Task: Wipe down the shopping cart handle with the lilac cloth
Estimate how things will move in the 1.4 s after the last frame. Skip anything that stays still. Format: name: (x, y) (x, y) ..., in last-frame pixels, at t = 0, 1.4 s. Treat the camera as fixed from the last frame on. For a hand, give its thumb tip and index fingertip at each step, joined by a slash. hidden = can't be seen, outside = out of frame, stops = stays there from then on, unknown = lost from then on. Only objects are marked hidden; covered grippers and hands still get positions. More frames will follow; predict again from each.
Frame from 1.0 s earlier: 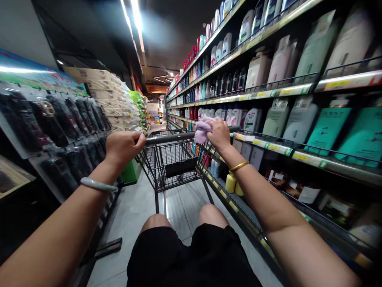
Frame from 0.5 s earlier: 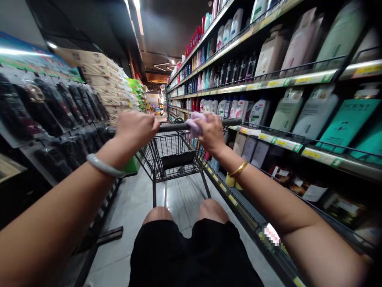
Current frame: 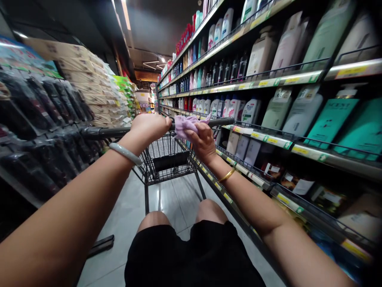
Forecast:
black wire shopping cart: (169, 155) (171, 147)
lilac cloth: (186, 126) (175, 142)
left hand: (169, 121)/(162, 127) (160, 122)/(152, 130)

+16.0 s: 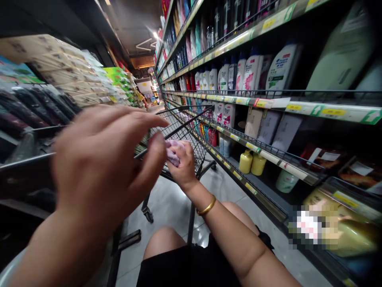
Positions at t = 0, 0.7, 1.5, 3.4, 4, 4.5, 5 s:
black wire shopping cart: (170, 140) (171, 138) (151, 149) (134, 169) (141, 174) (145, 174) (157, 164)
lilac cloth: (174, 152) (175, 152) (172, 137) (151, 143) (166, 138) (176, 135) (186, 134)
left hand: (165, 138)/(167, 129) (158, 138)/(151, 149) (137, 147)/(127, 157) (121, 153)/(117, 160) (121, 155)/(127, 154) (123, 155)/(129, 155) (150, 136)/(144, 144)
right hand: (169, 156)/(170, 150) (175, 156)/(173, 150) (176, 139)/(173, 134) (138, 145)/(146, 145) unknown

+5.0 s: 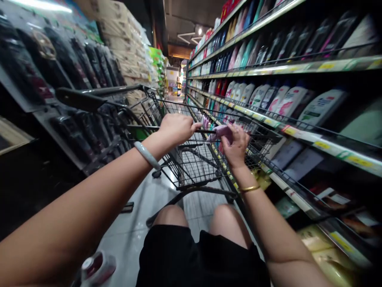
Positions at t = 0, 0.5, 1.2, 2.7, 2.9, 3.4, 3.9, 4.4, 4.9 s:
black wire shopping cart: (194, 147) (196, 142) (210, 143) (207, 141) (207, 142) (206, 139) (204, 139) stops
lilac cloth: (223, 132) (226, 130) (248, 135) (209, 149) (212, 148) (207, 146) (187, 161) (189, 169) (201, 174)
left hand: (201, 123)/(188, 128) (222, 127)/(200, 136) (221, 129)/(198, 139) (218, 129)/(197, 135) (213, 129)/(198, 133) (209, 129)/(200, 131) (208, 128)/(199, 131) (203, 127)/(192, 130) (196, 125)/(185, 130)
right hand: (221, 137)/(223, 127) (224, 138)/(224, 134) (242, 142)/(247, 137) (209, 155)/(207, 150) (214, 154)/(212, 148) (207, 153)/(204, 146) (188, 167)/(183, 163) (192, 171)/(190, 171) (201, 171)/(198, 171)

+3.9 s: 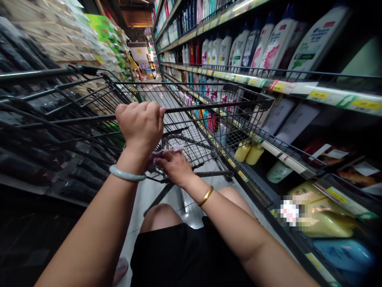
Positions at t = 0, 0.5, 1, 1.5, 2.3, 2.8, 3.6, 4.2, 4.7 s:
lilac cloth: (160, 157) (168, 163) (183, 166) (177, 139) (222, 104) (208, 125) (207, 137) (201, 159) (196, 150)
left hand: (165, 109)/(160, 115) (157, 108)/(150, 116) (149, 108)/(140, 118) (160, 100)/(156, 110) (177, 108)/(173, 119) (172, 109)/(166, 122) (200, 113)/(198, 116) (198, 111)/(196, 116) (189, 108)/(186, 119)
right hand: (162, 164)/(156, 160) (171, 166)/(169, 166) (181, 162)/(180, 163) (184, 146)/(178, 145) (221, 126)/(217, 119) (212, 134)/(208, 130) (205, 149)/(201, 150) (201, 161)/(200, 163) (201, 160)/(201, 160)

